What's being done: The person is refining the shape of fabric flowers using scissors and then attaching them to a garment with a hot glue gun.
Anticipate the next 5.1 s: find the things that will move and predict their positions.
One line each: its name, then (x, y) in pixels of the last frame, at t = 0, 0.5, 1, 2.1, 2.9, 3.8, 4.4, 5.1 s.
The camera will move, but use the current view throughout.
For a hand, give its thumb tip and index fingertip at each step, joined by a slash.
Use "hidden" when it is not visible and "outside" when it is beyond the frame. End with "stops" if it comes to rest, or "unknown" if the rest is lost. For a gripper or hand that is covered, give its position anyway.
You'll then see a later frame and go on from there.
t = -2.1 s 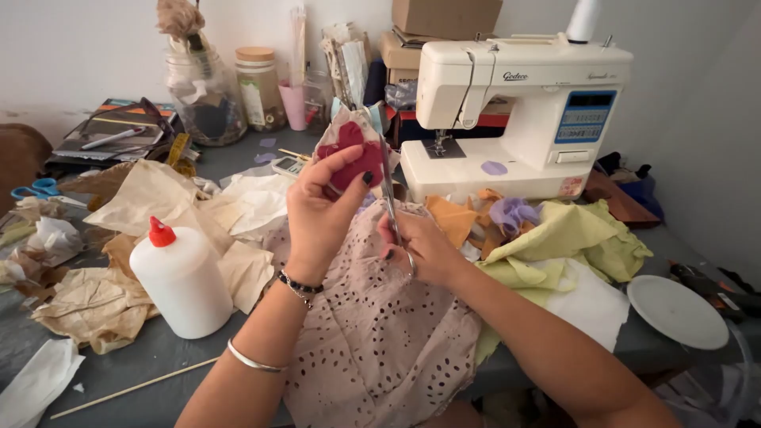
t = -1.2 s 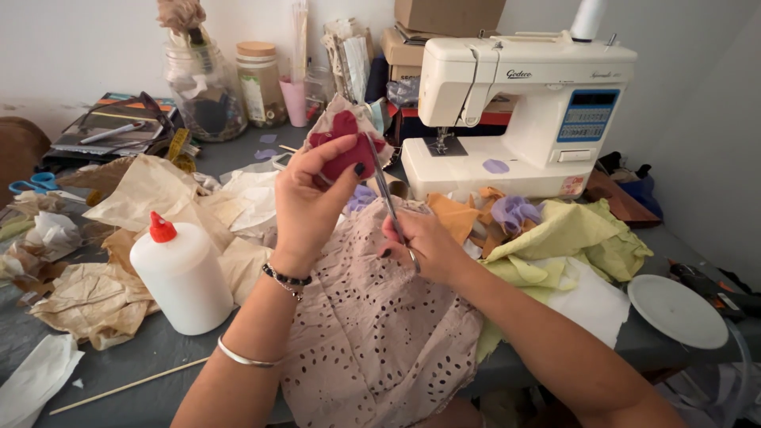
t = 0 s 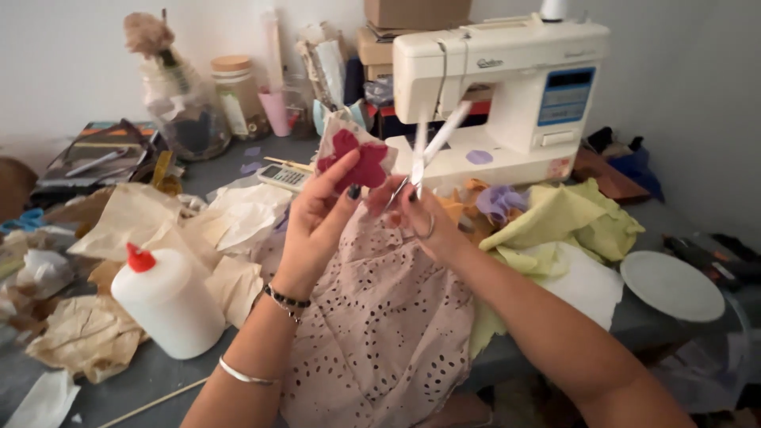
silver metal scissors: (419, 164) (462, 147) (422, 173) (410, 182) (375, 212) (363, 211) stops
red fabric flower with beige backing: (356, 158) (386, 189) (366, 218) (348, 210) (348, 209) (342, 206) (325, 203) (330, 206)
left hand: (354, 187)/(351, 146) (384, 210)/(342, 148) (389, 201)/(384, 202) (355, 187)/(354, 187) (358, 187)/(354, 184) (331, 182)/(336, 183) (329, 177)/(334, 178) (345, 189)/(348, 187)
right hand: (405, 190)/(382, 188) (398, 184)/(411, 166) (377, 217)/(386, 192) (379, 223)/(385, 204) (364, 266)/(376, 248) (353, 255)/(373, 246) (359, 258)/(379, 245) (361, 257)/(383, 245)

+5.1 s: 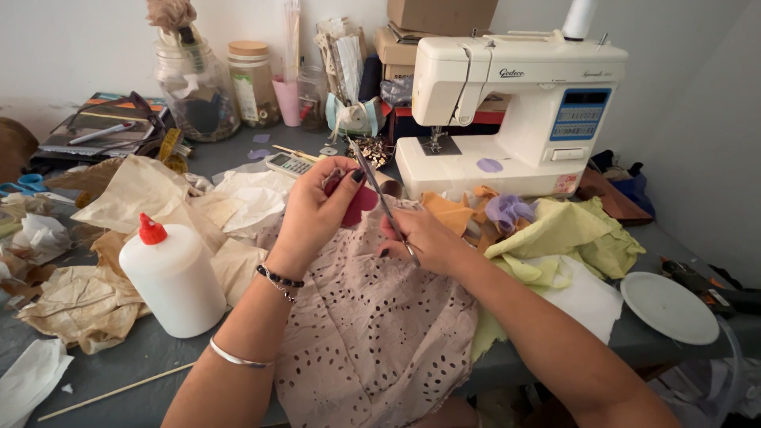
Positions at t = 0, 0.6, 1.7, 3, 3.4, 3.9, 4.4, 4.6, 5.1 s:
silver metal scissors: (382, 200) (435, 172) (454, 167) (385, 204) (381, 199) (376, 197) (384, 197) stops
red fabric flower with beige backing: (353, 195) (369, 218) (381, 185) (356, 157) (348, 152) (343, 149) (354, 156) stops
left hand: (370, 179)/(372, 178) (390, 218)/(376, 186) (382, 196)/(345, 165) (368, 179)/(345, 146) (362, 176)/(341, 142) (355, 175)/(337, 141) (367, 186)/(350, 152) (361, 181)/(344, 146) (364, 183)/(348, 146)
right hand: (375, 249)/(395, 240) (393, 216)/(394, 199) (406, 189)/(416, 182) (365, 254)/(377, 240) (368, 249)/(383, 239) (367, 249)/(385, 241) stops

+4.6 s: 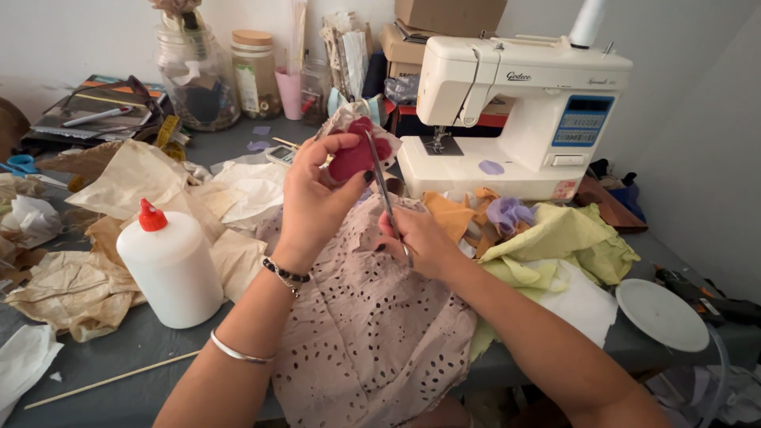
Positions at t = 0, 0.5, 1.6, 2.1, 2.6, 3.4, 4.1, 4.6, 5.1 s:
silver metal scissors: (383, 190) (387, 190) (432, 168) (424, 168) (428, 171) (426, 172) (421, 173) (409, 173) (393, 187)
red fabric flower with beige backing: (358, 147) (362, 145) (423, 142) (413, 138) (415, 143) (402, 141) (391, 154) (374, 154) (348, 151)
left hand: (367, 175)/(352, 139) (370, 178)/(356, 140) (419, 224)/(413, 150) (408, 212)/(399, 139) (408, 213)/(403, 145) (397, 202)/(389, 141) (384, 184)/(380, 148) (375, 176)/(366, 148) (355, 160)/(341, 146)
right hand: (373, 244)/(388, 239) (376, 245)/(390, 239) (415, 200)/(412, 217) (406, 203)/(411, 213) (408, 215)/(403, 208) (404, 208)/(413, 213) (397, 222)/(406, 218) (391, 228)/(405, 222) (381, 244)/(399, 235)

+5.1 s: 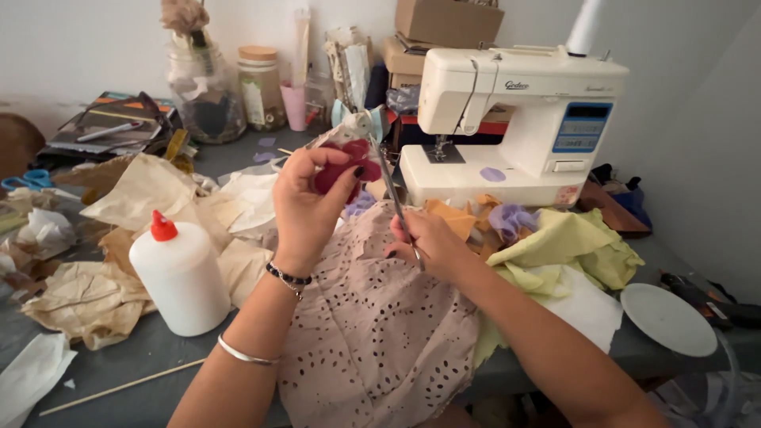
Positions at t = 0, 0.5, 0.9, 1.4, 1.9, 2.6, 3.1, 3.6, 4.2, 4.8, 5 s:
silver metal scissors: (394, 196) (394, 203) (395, 204) (386, 204) (462, 374) outside outside outside outside outside outside
red fabric flower with beige backing: (348, 162) (346, 164) (348, 167) (340, 165) (385, 294) outside (411, 415) outside outside outside outside
left hand: (356, 170)/(342, 157) (358, 175)/(348, 157) (359, 180)/(352, 158) (348, 179)/(347, 153) (388, 307)/(397, 286) outside outside/(420, 412) outside outside/(427, 427) outside/(436, 414) outside/(443, 418)
right hand: (382, 252)/(400, 243) (382, 267)/(397, 245) (382, 255)/(400, 243) (381, 263)/(399, 249) outside/(457, 403) outside outside outside outside outside outside

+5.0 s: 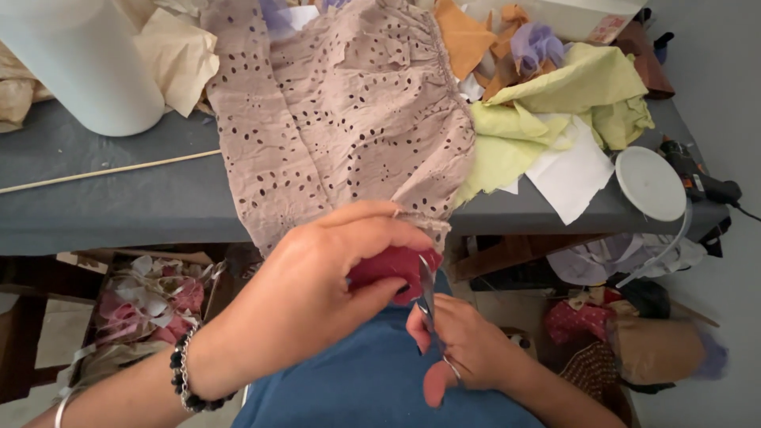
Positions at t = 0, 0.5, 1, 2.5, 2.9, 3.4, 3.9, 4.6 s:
silver metal scissors: (428, 311) (425, 315) (423, 312) (449, 287) (442, 283) stops
red fabric flower with beige backing: (398, 263) (397, 266) (397, 266) (430, 267) (428, 265) (430, 268) (426, 267) (414, 273)
left hand: (395, 283)/(428, 245) (389, 288)/(429, 250) (390, 286)/(429, 248) (439, 317)/(436, 259) (436, 320)/(427, 255) (436, 323)/(429, 258) (434, 326)/(426, 261) (418, 308)/(419, 264)
right hand: (439, 389)/(428, 343) (437, 397)/(427, 345) (432, 393)/(424, 347) (463, 359)/(421, 319) (457, 358)/(429, 325) (448, 366)/(427, 329) (457, 356)/(441, 331) (462, 366)/(419, 322)

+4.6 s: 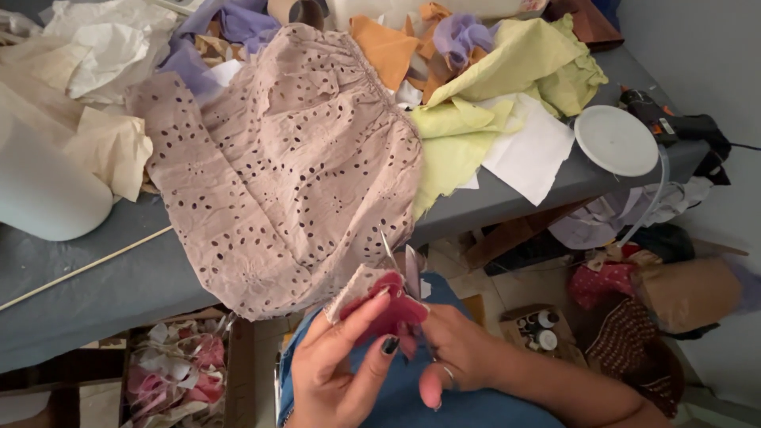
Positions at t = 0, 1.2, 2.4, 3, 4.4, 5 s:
silver metal scissors: (413, 303) (457, 284) (474, 266) (395, 316) (395, 311) (396, 304)
red fabric flower with beige backing: (376, 304) (376, 322) (343, 278) (339, 258) (347, 264) (351, 270)
left hand: (387, 339)/(378, 295) (374, 328)/(360, 321) (359, 306)/(349, 281) (364, 288)/(344, 260) (360, 300)/(356, 271) (365, 306)/(364, 281)
right hand: (438, 391)/(404, 345) (408, 330)/(411, 302) (416, 302)/(423, 288) (407, 387)/(383, 351) (409, 393)/(396, 348) (402, 385)/(401, 345)

